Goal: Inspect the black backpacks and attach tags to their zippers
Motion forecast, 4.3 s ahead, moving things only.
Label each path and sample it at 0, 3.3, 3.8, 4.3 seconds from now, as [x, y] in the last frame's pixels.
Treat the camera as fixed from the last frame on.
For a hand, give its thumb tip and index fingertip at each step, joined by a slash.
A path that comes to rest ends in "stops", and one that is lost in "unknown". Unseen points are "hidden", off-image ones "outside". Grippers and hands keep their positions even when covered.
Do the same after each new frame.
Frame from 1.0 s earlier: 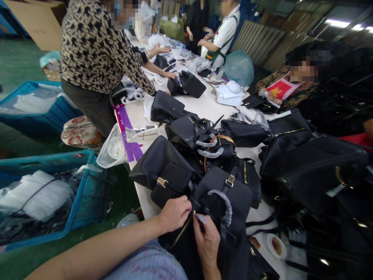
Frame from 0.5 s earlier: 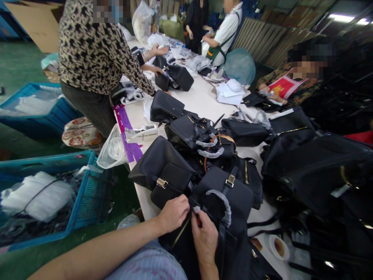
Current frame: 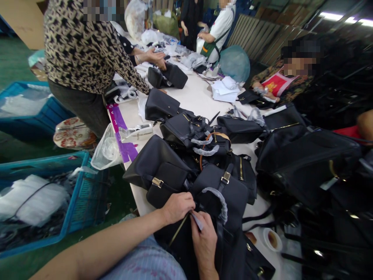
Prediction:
black backpack with gold buckle and wrapped handle: [209, 218] outside outside outside
left hand: [193, 207]/[192, 211] outside [207, 208]/[199, 207] [207, 215]/[206, 215]

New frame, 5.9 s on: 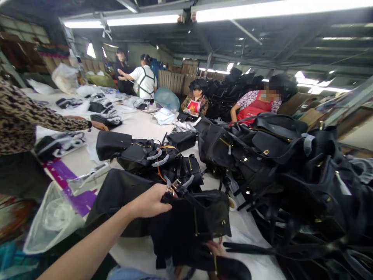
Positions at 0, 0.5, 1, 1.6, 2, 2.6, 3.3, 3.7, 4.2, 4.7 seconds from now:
black backpack with gold zippers and flap: [189, 229] [182, 251] [187, 277] [184, 255] [189, 246] [176, 218] [158, 253] [160, 250] [163, 245] [169, 233]
left hand: [170, 206]/[177, 205] [170, 225]/[173, 227] outside [171, 224]/[173, 224] [167, 204]/[165, 202] [171, 170]/[174, 168] [170, 209]/[168, 206] [170, 209]/[169, 207] [164, 204]/[166, 203] [161, 194]/[164, 192]
right hand: [211, 251]/[208, 242] [242, 266]/[236, 254] outside/[209, 262] [218, 272]/[217, 251] [223, 249]/[224, 258] [218, 230]/[211, 229] [194, 274]/[191, 247] outside/[193, 253] outside/[193, 253] [215, 264]/[211, 245]

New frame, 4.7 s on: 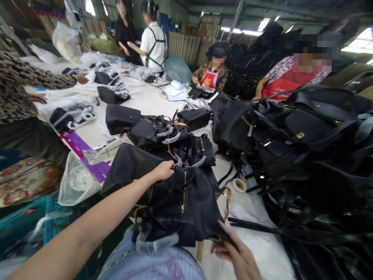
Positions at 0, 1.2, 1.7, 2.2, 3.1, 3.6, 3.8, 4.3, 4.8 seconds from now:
black backpack with gold zippers and flap: [180, 206] [189, 202] [192, 201] [194, 202] [193, 201] stops
small translucent white tag: hidden hidden hidden hidden hidden hidden hidden outside [194, 218]
left hand: [172, 171]/[175, 170] [194, 199]/[191, 197] [198, 204]/[195, 208] [201, 206]/[196, 207] [199, 207]/[194, 206] [198, 206]/[194, 207] [198, 206]/[194, 207] [200, 206]/[196, 208] [195, 207]/[193, 211]
right hand: [224, 238]/[220, 220] [219, 225]/[209, 216] [248, 266]/[246, 266] [257, 277]/[252, 272] outside outside outside outside/[259, 279] [198, 209]/[200, 209]

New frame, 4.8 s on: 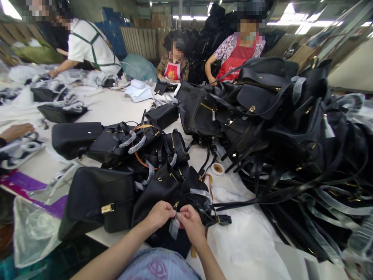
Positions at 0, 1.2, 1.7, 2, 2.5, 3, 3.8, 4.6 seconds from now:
right hand: [177, 214]/[180, 213] [178, 210]/[181, 210] [179, 213]/[175, 213] [176, 210]/[174, 213] [176, 208]/[174, 217] stops

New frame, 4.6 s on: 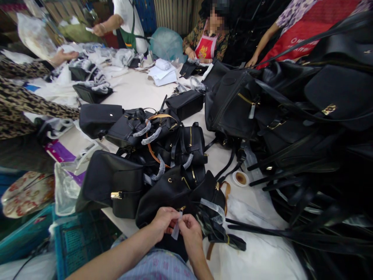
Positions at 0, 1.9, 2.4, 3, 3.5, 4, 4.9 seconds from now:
black backpack with gold zippers and flap: [180, 205] [172, 200] [178, 208] stops
small translucent white tag: [177, 228] [179, 214] [179, 221] [181, 216] [180, 218] [180, 218] [178, 234]
left hand: [183, 213]/[179, 217] [184, 215]/[183, 217] [182, 216]/[179, 219] [179, 216]/[180, 219] [178, 213]/[180, 219] [178, 214]/[180, 219] [175, 219]/[177, 223]

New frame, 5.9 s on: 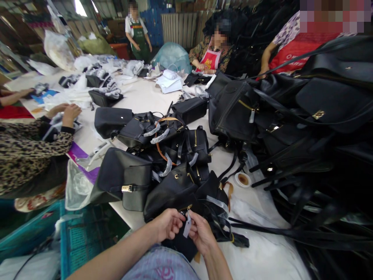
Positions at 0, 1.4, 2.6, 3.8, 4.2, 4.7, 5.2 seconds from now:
black backpack with gold zippers and flap: [184, 202] [184, 202] [184, 202] [181, 205] [183, 207] [187, 212] [202, 218]
small translucent white tag: [187, 226] [192, 227] [182, 221] [186, 219] [196, 235] stops
left hand: [184, 218]/[183, 223] [187, 213]/[186, 215] [185, 212]/[185, 220] [187, 217]/[178, 219] [183, 206]/[183, 209] [218, 183]/[219, 178] [224, 209]/[222, 204]

